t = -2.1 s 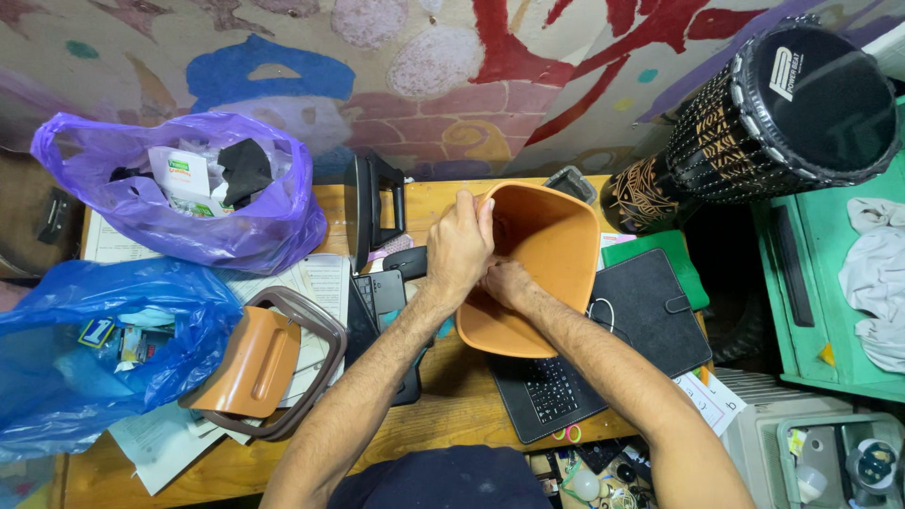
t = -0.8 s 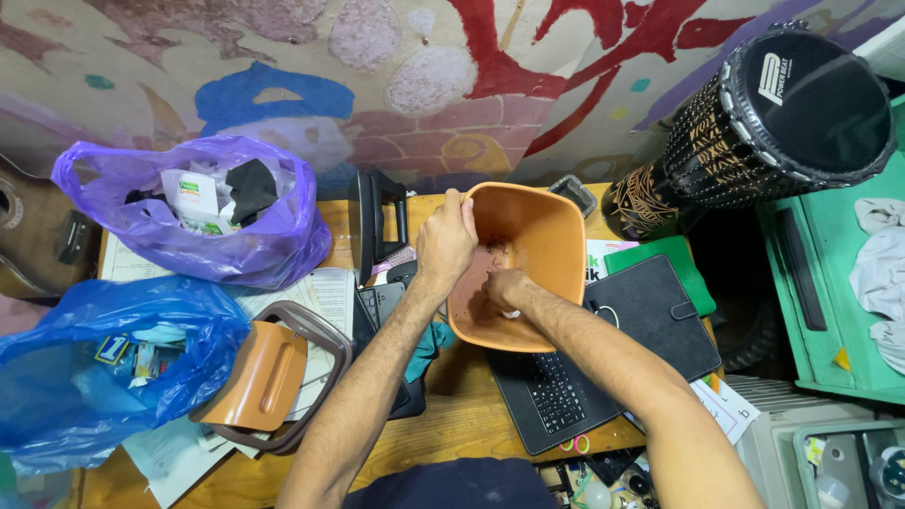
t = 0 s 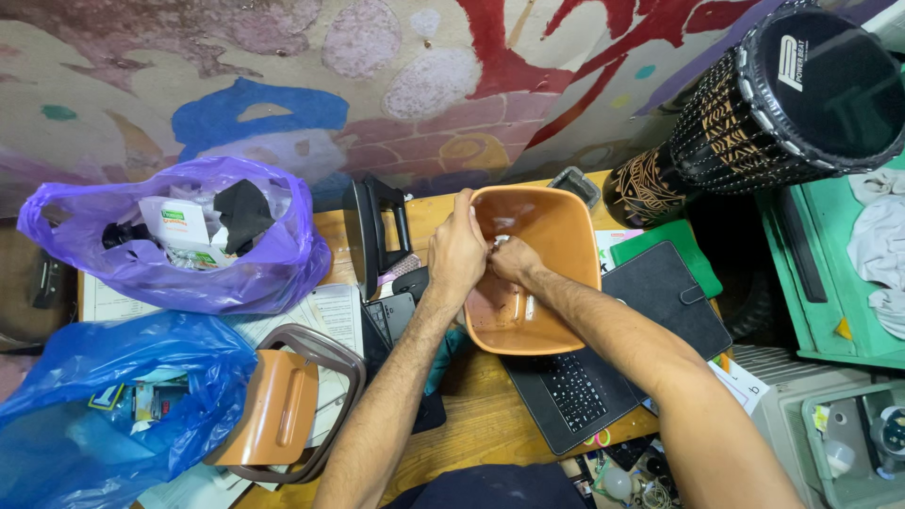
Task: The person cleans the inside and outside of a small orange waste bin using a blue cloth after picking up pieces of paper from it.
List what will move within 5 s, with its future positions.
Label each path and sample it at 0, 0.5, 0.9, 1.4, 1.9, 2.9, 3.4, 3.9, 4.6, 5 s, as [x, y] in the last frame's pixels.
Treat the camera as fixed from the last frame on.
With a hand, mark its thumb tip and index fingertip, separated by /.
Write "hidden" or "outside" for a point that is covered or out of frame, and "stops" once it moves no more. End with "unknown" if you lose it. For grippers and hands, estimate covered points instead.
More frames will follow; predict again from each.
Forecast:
orange waste bin: [532, 271] [530, 269] [529, 268] [531, 269] [532, 269] [531, 272] [507, 301] [507, 301] [507, 301] [529, 280]
crumpled white paper: [499, 242] [489, 240] [513, 237] hidden hidden hidden [505, 265] [280, 228] [223, 201] [223, 201]
left hand: [472, 212]/[468, 190] [466, 214]/[461, 194] [465, 213]/[458, 196] [468, 214]/[461, 198] [468, 215]/[461, 197] [467, 216]/[464, 199] [436, 248]/[427, 233] [278, 311]/[279, 305] [303, 336]/[301, 330] [453, 336]/[436, 319]
right hand: [493, 265]/[497, 262] [486, 258]/[489, 252] [493, 255]/[494, 249] [508, 291]/[501, 283] [485, 266]/[481, 264] [478, 277]/[472, 270] [512, 277]/[514, 261] [272, 253]/[278, 235] [295, 219]/[298, 202] [534, 213]/[538, 168]

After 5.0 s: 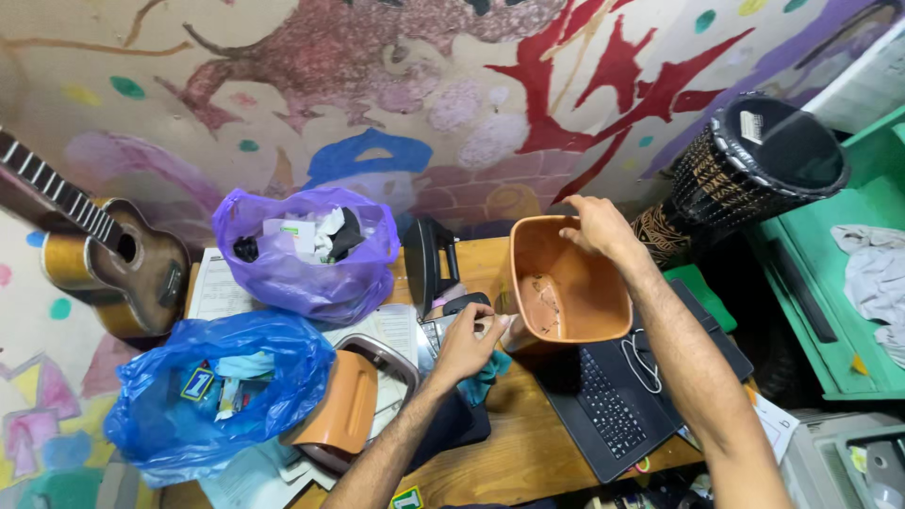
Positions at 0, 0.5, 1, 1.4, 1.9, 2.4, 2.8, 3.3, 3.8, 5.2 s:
orange waste bin: [563, 283] [588, 280] [617, 249] [614, 249] [595, 255] [550, 235] [536, 248] [560, 263] [575, 270] [644, 313]
left hand: [505, 320]/[488, 314] [531, 306]/[518, 313] [543, 276]/[532, 262] [522, 280]/[532, 261] [513, 272]/[526, 260] [494, 291]/[493, 274] [475, 299]/[478, 286] [482, 313]/[490, 301] [490, 317]/[497, 313] [533, 322]/[550, 330]
right hand: [564, 234]/[566, 201] [622, 226]/[629, 229] [705, 247]/[709, 270] [703, 275]/[707, 298] [676, 280]/[680, 306] [599, 275]/[607, 305] [556, 301]/[576, 329] [713, 283]/[667, 307] [704, 305]/[672, 328] [699, 368]/[723, 374]

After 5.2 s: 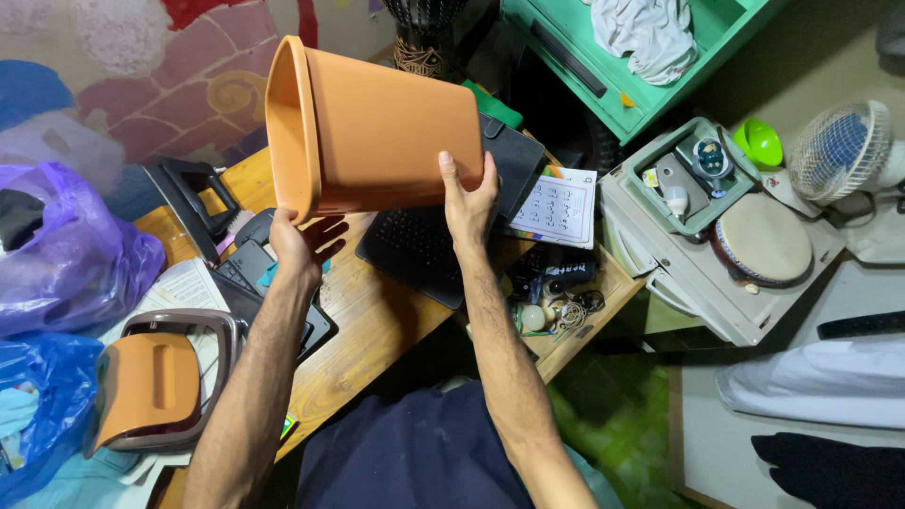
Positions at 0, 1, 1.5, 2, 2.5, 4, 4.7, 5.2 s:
orange waste bin: [375, 134] [388, 138] [391, 143] [406, 146] [402, 144] [204, 160] [243, 152] [233, 174]
blue cleaning cloth: [271, 274] [271, 274] [271, 274] [271, 274] [271, 274] [288, 221] [236, 157] [210, 132]
left hand: [294, 207]/[325, 205] [298, 209]/[311, 206] [299, 207]/[278, 208] [319, 182]/[334, 192] [321, 180]/[326, 212] [155, 203]/[175, 239] [164, 196]/[185, 198] [160, 207]/[173, 211]
right hand: [444, 157]/[487, 152] [456, 156]/[498, 152] [472, 159]/[500, 160] [468, 130]/[507, 110] [455, 109]/[456, 141] [315, 200]/[313, 190] [214, 199]/[182, 159] [175, 167]/[169, 113]

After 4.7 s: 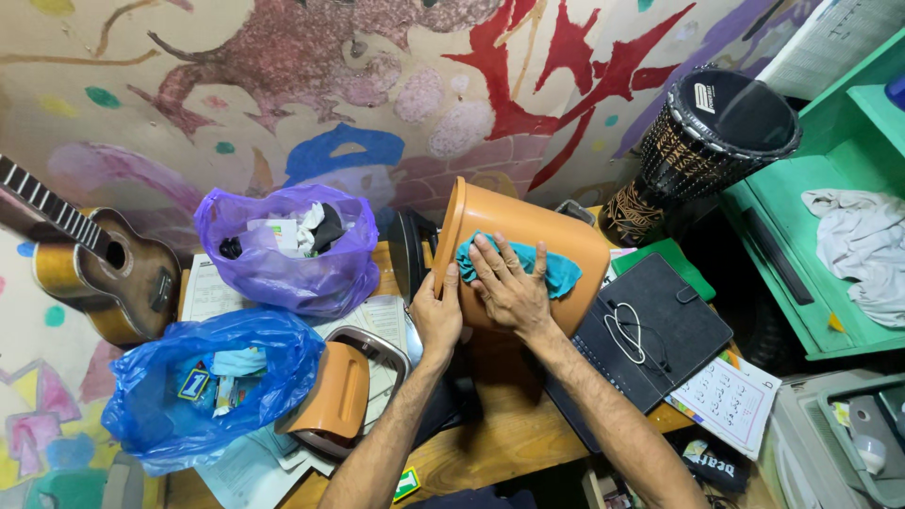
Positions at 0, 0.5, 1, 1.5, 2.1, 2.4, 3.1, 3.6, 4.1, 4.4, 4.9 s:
orange waste bin: [518, 257] [498, 267] [495, 241] [496, 238] [491, 290] [483, 306] [474, 309] [478, 306] [481, 307] [470, 313] [472, 316]
blue cleaning cloth: [520, 264] [524, 247] [508, 287] [504, 287] [484, 220] [483, 237] [509, 279] [532, 297] [525, 315] [514, 326] [514, 306]
left hand: [454, 266]/[454, 266] [441, 269]/[438, 270] [428, 255]/[432, 261] [439, 258]/[433, 257] [450, 277]/[432, 289] [442, 281]/[423, 286] [458, 297]/[436, 312] [459, 300]/[434, 318] [471, 296]/[453, 264] [461, 262]/[454, 252] [471, 276]/[464, 264]
right hand: [475, 278]/[474, 244] [475, 252]/[489, 214] [474, 310]/[477, 279] [468, 317]/[475, 278] [490, 220]/[483, 205] [485, 251]/[486, 225] [494, 282]/[503, 259] [520, 298]/[529, 279] [513, 324]/[524, 304] [504, 341]/[510, 318] [493, 312]/[492, 284]

